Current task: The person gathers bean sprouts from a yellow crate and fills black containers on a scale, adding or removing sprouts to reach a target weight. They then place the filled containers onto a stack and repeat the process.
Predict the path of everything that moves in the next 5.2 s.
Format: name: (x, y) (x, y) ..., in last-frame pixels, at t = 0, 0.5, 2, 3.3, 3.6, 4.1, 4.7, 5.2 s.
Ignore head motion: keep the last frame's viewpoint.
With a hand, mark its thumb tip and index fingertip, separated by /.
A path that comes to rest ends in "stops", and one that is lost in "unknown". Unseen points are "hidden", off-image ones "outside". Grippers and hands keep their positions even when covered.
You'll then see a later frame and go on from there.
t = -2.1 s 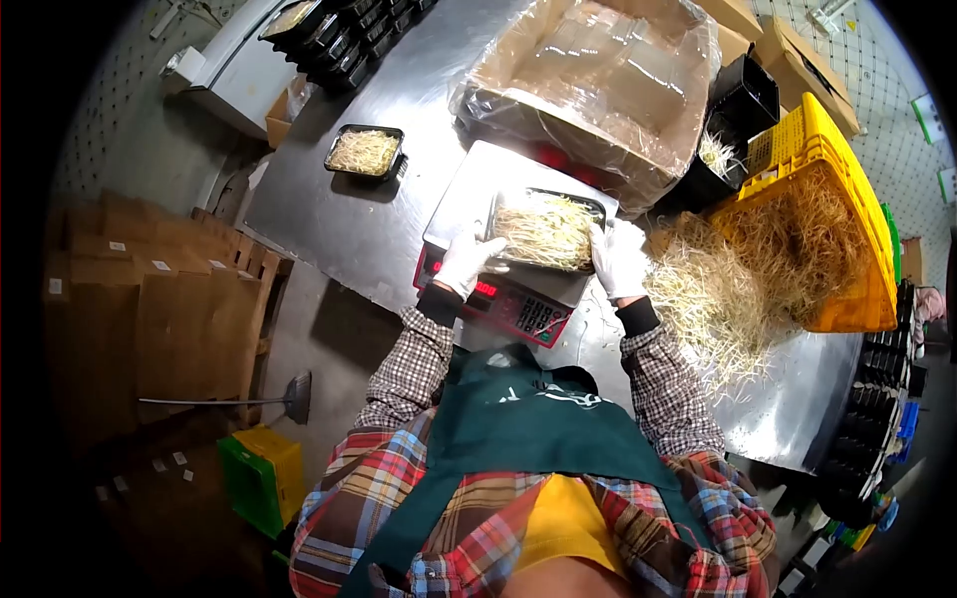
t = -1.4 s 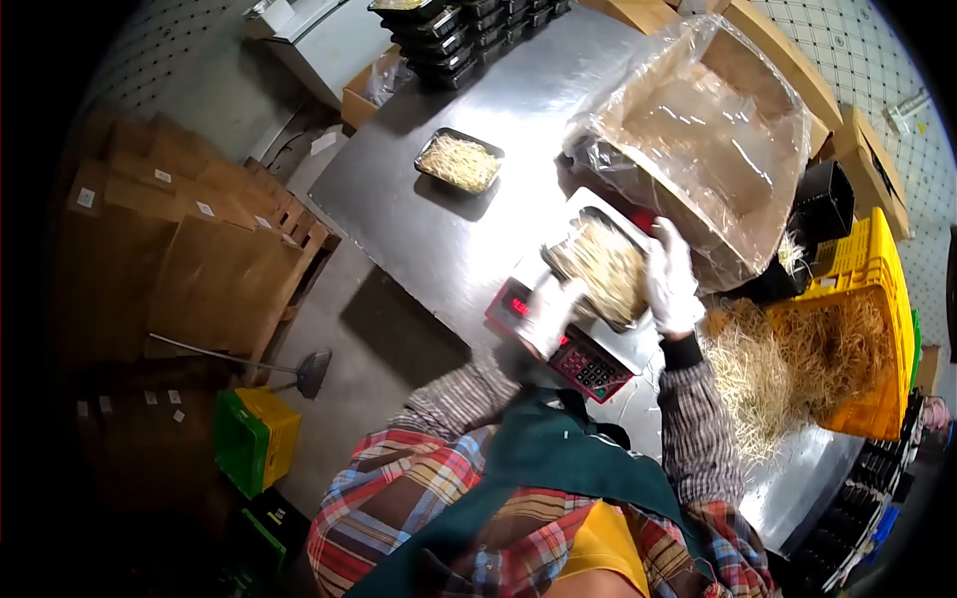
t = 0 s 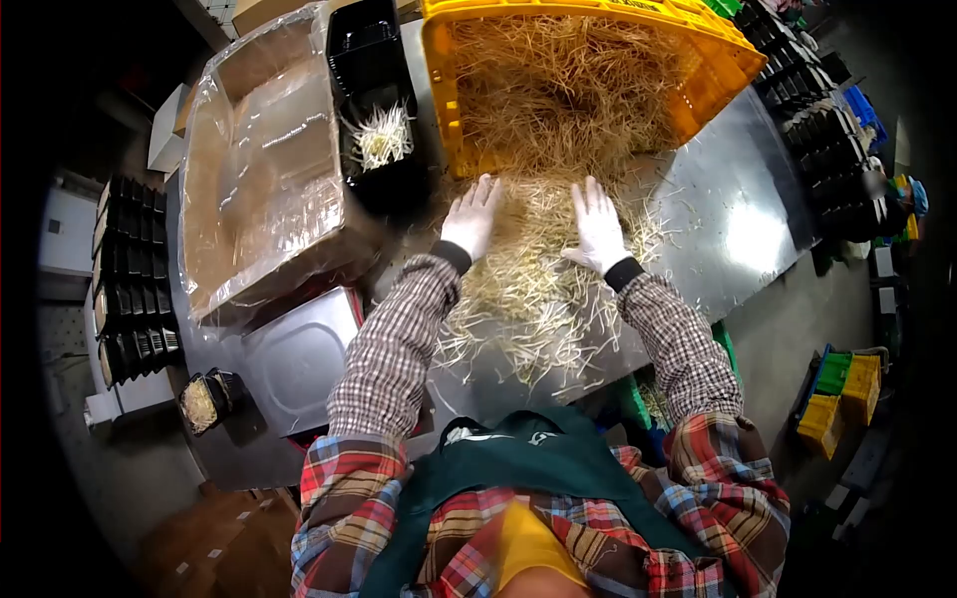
black plastic container: (381, 136) (381, 136) (381, 136) (381, 136) (381, 136) (381, 136) (385, 144) (341, 124)
bunch of bean sprouts: hidden (535, 249) (524, 250) (471, 283) (488, 238) (493, 243) (522, 222) (566, 210)
left hand: (479, 231)/(495, 183) (494, 281)/(501, 239) (489, 263)/(487, 253) (459, 314)/(444, 276) (439, 290)/(433, 277) (479, 272)/(461, 263) (354, 106)/(341, 104) (265, 129)/(263, 130)
right hand: (564, 253)/(578, 184) (574, 234)/(551, 198) (560, 238)/(544, 229) (497, 296)/(475, 226) (507, 265)/(507, 200) (484, 273)/(513, 205) (513, 255)/(535, 191) (583, 237)/(567, 209)

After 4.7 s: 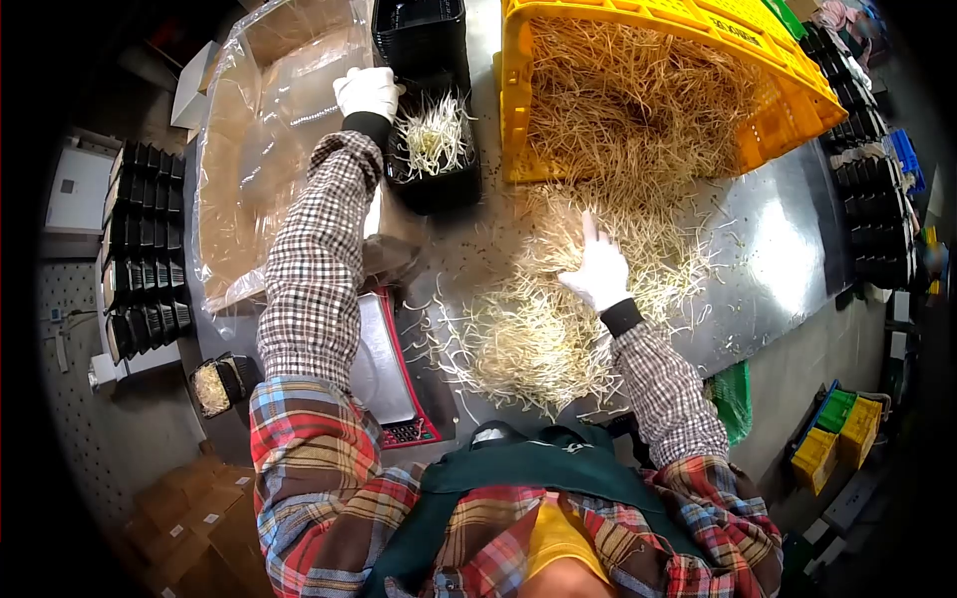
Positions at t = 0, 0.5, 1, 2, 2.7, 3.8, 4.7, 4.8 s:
black plastic container: (432, 135) (388, 122) (416, 310) (322, 392) (333, 381) (311, 404) (324, 394) (319, 400)
bunch of bean sprouts: (577, 244) (632, 249) (384, 356) (307, 413) (332, 390) (309, 415) (324, 400) (323, 402)
left hand: (402, 90)/(387, 87) (293, 123)/(291, 124) (361, 347)/(355, 319) (297, 391)/(264, 345) (351, 404)/(308, 357) (309, 397)/(298, 372) (348, 408)/(322, 364) (348, 410)/(318, 364)
right hand: (562, 278)/(595, 212) (647, 283)/(631, 246) (415, 355)/(374, 319) (332, 408)/(279, 376) (366, 376)/(366, 367) (308, 439)/(301, 409) (334, 400)/(315, 373) (340, 416)/(309, 383)

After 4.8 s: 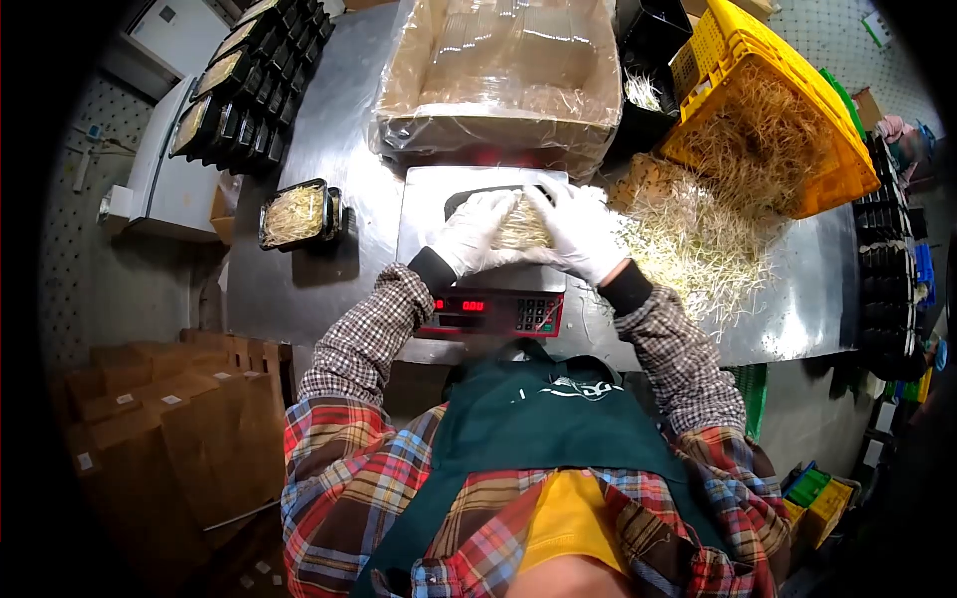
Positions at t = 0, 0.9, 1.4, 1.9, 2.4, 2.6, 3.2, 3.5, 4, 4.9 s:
black plastic container: (505, 226) (499, 230) (504, 228) (501, 251) (515, 219) stops
bunch of bean sprouts: (516, 226) (496, 231) (505, 225) (509, 250) (522, 219) (514, 221) stops
left hand: (514, 255)/(516, 196) (430, 202)/(435, 183) (508, 237)/(510, 197) (506, 259)/(507, 216) (504, 205)/(503, 181) (414, 189)/(415, 170) (473, 227)/(460, 206) (482, 185)/(478, 147) (433, 69)/(424, 68) (424, 174)/(434, 155)
right hand: (531, 243)/(533, 190) (527, 213)/(522, 198) (517, 234)/(524, 205) (494, 190)/(490, 186) (593, 189)/(587, 170) (559, 187)/(555, 174) (566, 199)/(562, 189) (604, 195)/(608, 169) (664, 259)/(666, 244) (599, 168)/(597, 152)

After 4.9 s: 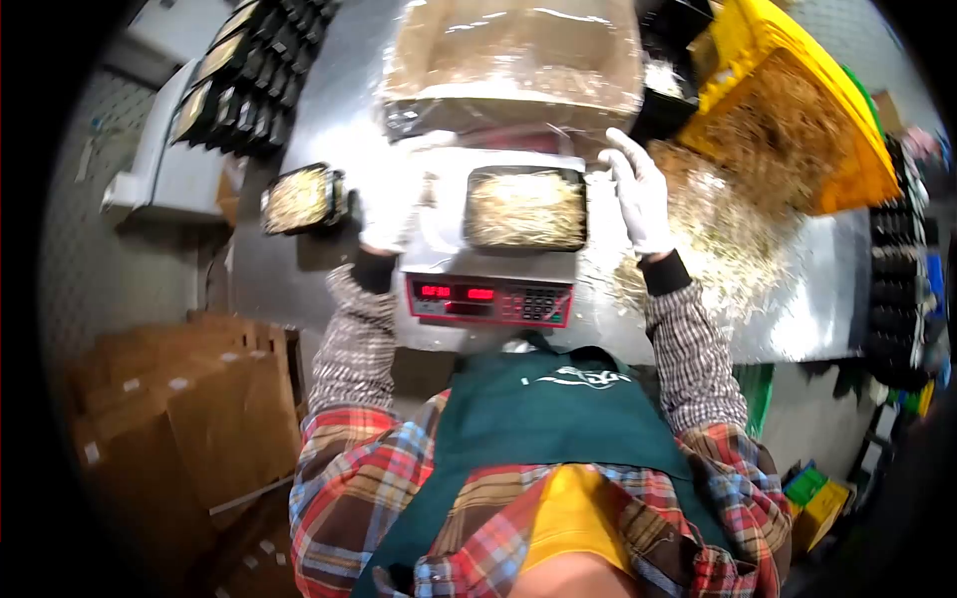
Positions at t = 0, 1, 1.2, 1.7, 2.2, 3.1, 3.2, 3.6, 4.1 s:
black plastic container: (525, 208) (525, 208) (525, 208) (525, 208) (525, 208) (526, 209) (525, 209) (522, 210) (361, 212)
clear plastic lid: hidden (338, 195) (351, 191) (336, 197) (517, 209) (526, 208) (525, 208) (522, 209) (366, 209)
bunch of bean sprouts: (525, 208) (525, 208) (525, 208) (525, 208) (525, 208) (535, 211) (534, 210) (522, 211) (362, 213)
left hand: (427, 163)/(438, 142) (299, 238)/(299, 218) (307, 237)/(308, 216) (292, 249)/(295, 227) (456, 200)/(467, 184) (526, 197)/(513, 165) (524, 198)/(509, 167) (474, 177)/(474, 176) (320, 244)/(310, 235)
right hand: (615, 159)/(613, 141) (646, 254)/(641, 254) (672, 226)/(664, 227) (539, 206)/(526, 184) (581, 200)/(579, 165) (569, 179)/(574, 182) (571, 190)/(583, 183) (576, 196)/(583, 188) (408, 199)/(410, 167)

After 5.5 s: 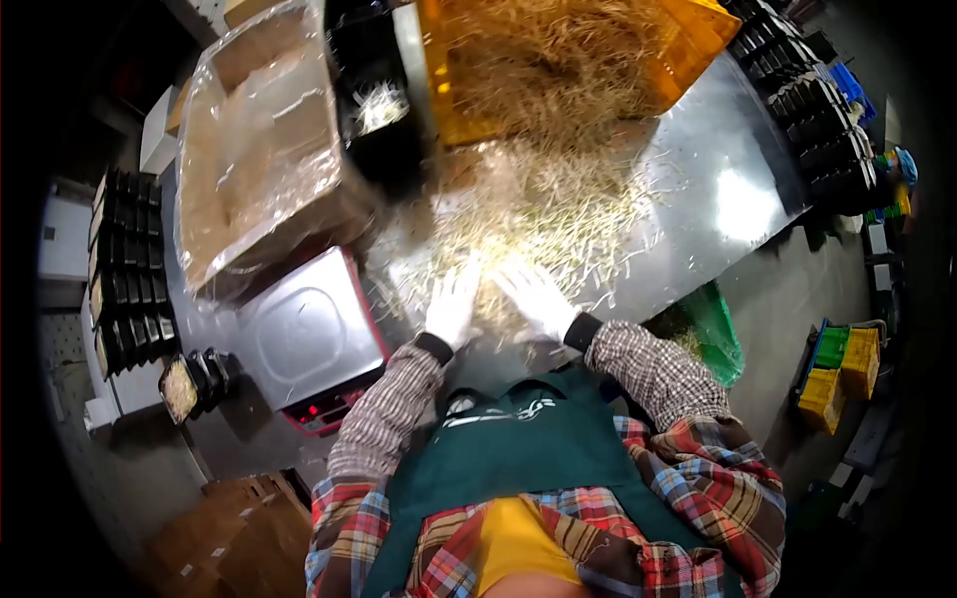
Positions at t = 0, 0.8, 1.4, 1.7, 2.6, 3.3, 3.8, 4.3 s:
bunch of bean sprouts: hidden (567, 90) (585, 162) (577, 190) (574, 184) (571, 194) (591, 189) (568, 201)
left hand: (479, 335)/(474, 269) (554, 100)/(528, 82) (556, 143)/(531, 126) (531, 202)/(489, 160) (535, 227)/(512, 161) (521, 206)/(511, 174) (577, 204)/(558, 204) (535, 212)/(546, 181)
right hand: (519, 335)/(501, 269) (572, 93)/(609, 98) (607, 175)/(615, 160) (604, 182)/(609, 144) (600, 189)/(559, 135) (606, 199)/(577, 147) (602, 187)/(607, 144) (574, 237)/(578, 178)

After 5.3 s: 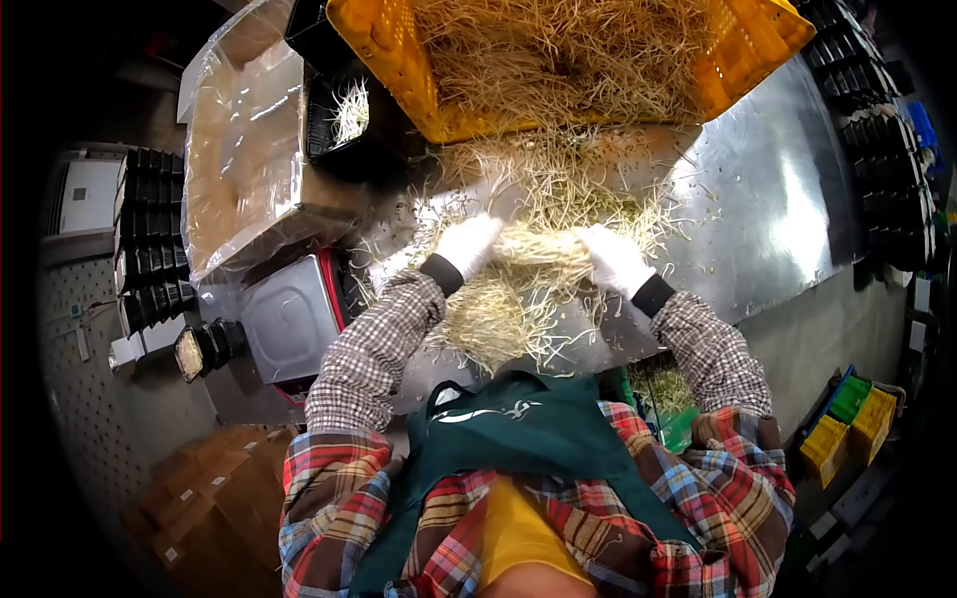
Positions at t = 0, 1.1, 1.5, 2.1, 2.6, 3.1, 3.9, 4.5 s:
black plastic container: (347, 114) (347, 114) (347, 114) (347, 114) (347, 114) (349, 104) (335, 279) (295, 332)
bunch of bean sprouts: (541, 253) (460, 230) (528, 190) (436, 229) (454, 199) (487, 188) (281, 324) (261, 362)
left hand: (487, 239)/(493, 224) (439, 239)/(440, 210) (429, 251)/(435, 219) (434, 261)/(418, 246) (304, 96)/(305, 83) (304, 69)/(298, 68) (292, 321)/(298, 312) (288, 364)/(257, 326)
right hand: (588, 261)/(576, 225) (502, 237)/(483, 182) (555, 204)/(541, 166) (435, 268)/(428, 186) (458, 254)/(439, 189) (498, 197)/(498, 191) (316, 301)/(272, 276) (294, 344)/(252, 322)

